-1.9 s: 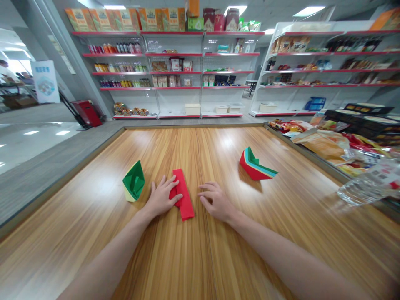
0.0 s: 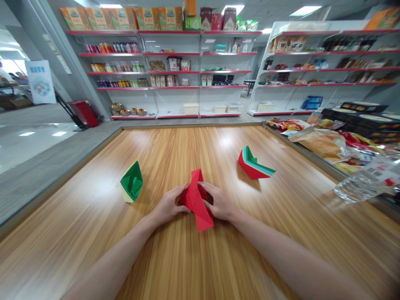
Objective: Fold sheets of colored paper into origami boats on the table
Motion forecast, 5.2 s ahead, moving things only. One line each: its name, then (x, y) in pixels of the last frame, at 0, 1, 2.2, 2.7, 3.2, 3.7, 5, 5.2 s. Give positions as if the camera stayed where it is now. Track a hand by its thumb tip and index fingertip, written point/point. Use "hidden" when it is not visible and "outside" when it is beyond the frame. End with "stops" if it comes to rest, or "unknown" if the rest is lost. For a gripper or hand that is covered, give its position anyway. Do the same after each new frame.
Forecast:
red origami paper: (196, 199) (193, 191) (188, 212) (189, 209) (194, 198) (191, 203) (199, 215) (197, 216)
left hand: (191, 212)/(189, 184) (189, 202)/(190, 194) (185, 201)/(188, 201) (184, 199)/(186, 200) (184, 201)/(187, 203) (188, 196)/(179, 175) (190, 201)/(195, 189) (191, 205)/(196, 194)
right hand: (201, 201)/(195, 185) (205, 187)/(208, 187) (199, 210)/(199, 214) (199, 209)/(198, 212) (201, 193)/(203, 186) (204, 190)/(199, 189) (201, 199)/(198, 200) (196, 204)/(196, 204)

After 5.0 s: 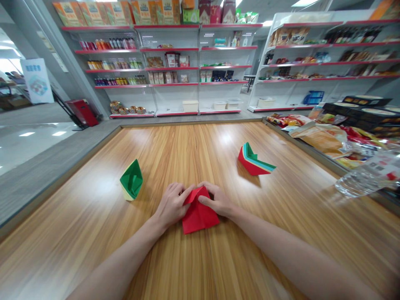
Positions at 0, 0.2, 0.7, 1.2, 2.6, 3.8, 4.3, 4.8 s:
red origami paper: (199, 212) (197, 213) (197, 211) (197, 208) (193, 194) (185, 193) (190, 197) (196, 206)
left hand: (189, 198)/(195, 187) (191, 202)/(196, 191) (193, 199)/(190, 200) (189, 197)/(192, 188) (191, 201)/(196, 193) (177, 185)/(177, 192) (185, 191)/(185, 196) (189, 200)/(188, 193)
right hand: (201, 196)/(197, 197) (196, 201)/(196, 201) (202, 186)/(202, 197) (199, 193)/(202, 187) (201, 200)/(195, 199) (204, 188)/(206, 191) (199, 195)/(203, 193) (195, 198)/(199, 200)

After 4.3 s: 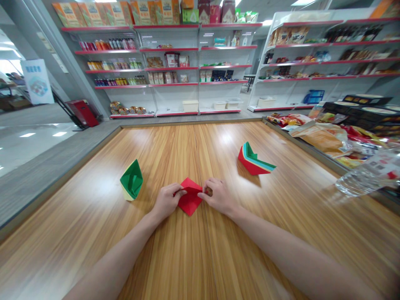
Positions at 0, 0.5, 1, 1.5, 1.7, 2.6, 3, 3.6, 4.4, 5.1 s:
red origami paper: (190, 197) (196, 206) (196, 203) (199, 201) (195, 207) (191, 201) (191, 203) (190, 199) (194, 180) (184, 196)
left hand: (185, 190)/(185, 196) (189, 200)/(188, 193) (184, 198)/(183, 195) (186, 195)/(185, 197) (191, 198)/(192, 197) (189, 197)/(193, 198) (189, 196)/(191, 189) (186, 191)/(190, 187) (185, 185)/(189, 183) (183, 187)/(187, 187)
right hand: (199, 195)/(203, 193) (196, 197)/(199, 200) (196, 195)/(202, 198) (199, 192)/(203, 192) (195, 197)/(197, 195) (196, 196)/(198, 194) (194, 197)/(196, 191) (196, 194)/(199, 196) (203, 189)/(198, 182) (201, 206)/(187, 200)

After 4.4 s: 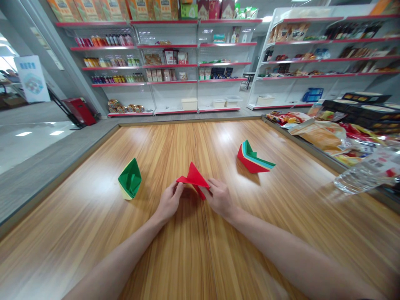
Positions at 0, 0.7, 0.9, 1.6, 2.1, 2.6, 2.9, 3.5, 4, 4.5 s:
red origami paper: (193, 179) (183, 195) (181, 200) (180, 209) (182, 202) (187, 201) (189, 198) (192, 198) (187, 192) (190, 189)
left hand: (184, 184)/(188, 182) (182, 186)/(186, 186) (182, 189)/(187, 191) (182, 196)/(186, 200) (185, 197)/(190, 205) (191, 198)/(193, 217) (191, 199)/(196, 206) (194, 195)/(195, 203) (185, 187)/(184, 188) (191, 197)/(192, 178)
right hand: (202, 188)/(197, 181) (200, 205)/(186, 199) (202, 205)/(187, 200) (197, 201)/(191, 205) (194, 209)/(200, 206) (194, 204)/(191, 201) (194, 197)/(198, 197) (195, 194)/(198, 200) (197, 190)/(199, 198) (202, 185)/(200, 189)

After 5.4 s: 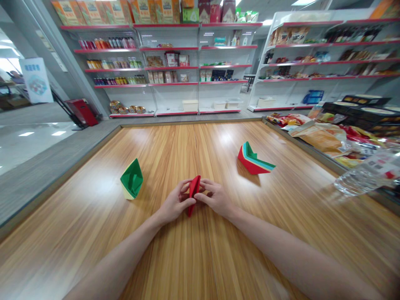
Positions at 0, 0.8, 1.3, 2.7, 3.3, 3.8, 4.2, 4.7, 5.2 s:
red origami paper: (194, 193) (191, 189) (188, 185) (191, 193) (189, 203) stops
left hand: (196, 200)/(196, 181) (186, 196)/(192, 185) (178, 189)/(190, 184) (189, 189)/(191, 187) (191, 195)/(195, 190) (194, 198)/(198, 192) (192, 195)/(197, 193) (192, 192)/(193, 194) (191, 191)/(191, 193)
right hand: (196, 196)/(192, 185) (196, 202)/(198, 177) (198, 191)/(191, 193) (193, 197)/(192, 197) (193, 198)/(194, 191) (195, 197)/(191, 188) (196, 196)/(193, 189) stops

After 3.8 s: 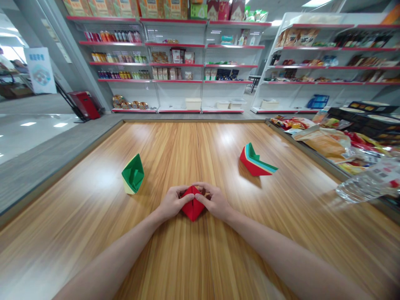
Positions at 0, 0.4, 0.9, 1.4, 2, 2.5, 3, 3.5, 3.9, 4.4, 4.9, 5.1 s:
red origami paper: (193, 203) (193, 203) (191, 204) (191, 203) (189, 203) (196, 192) (186, 187) (189, 182) (186, 181) (193, 185) (195, 187) (197, 191)
left hand: (195, 196)/(199, 190) (194, 193)/(198, 192) (193, 190)/(194, 192) (192, 189)/(192, 191) (190, 189)/(189, 192) (192, 195)/(196, 197) (173, 176)/(173, 178) (169, 173)/(171, 173) (180, 182)/(178, 173) (186, 188)/(183, 176) (188, 190)/(190, 187) (176, 189)/(191, 191)
right hand: (196, 195)/(193, 186) (197, 195)/(194, 187) (196, 195)/(195, 189) (196, 194)/(196, 188) (197, 195)/(198, 189) (196, 200)/(192, 191) (202, 185)/(198, 185) (202, 185)/(199, 184) (205, 183)/(200, 184) (198, 193)/(199, 189) (202, 185)/(203, 189) (204, 186)/(206, 188)

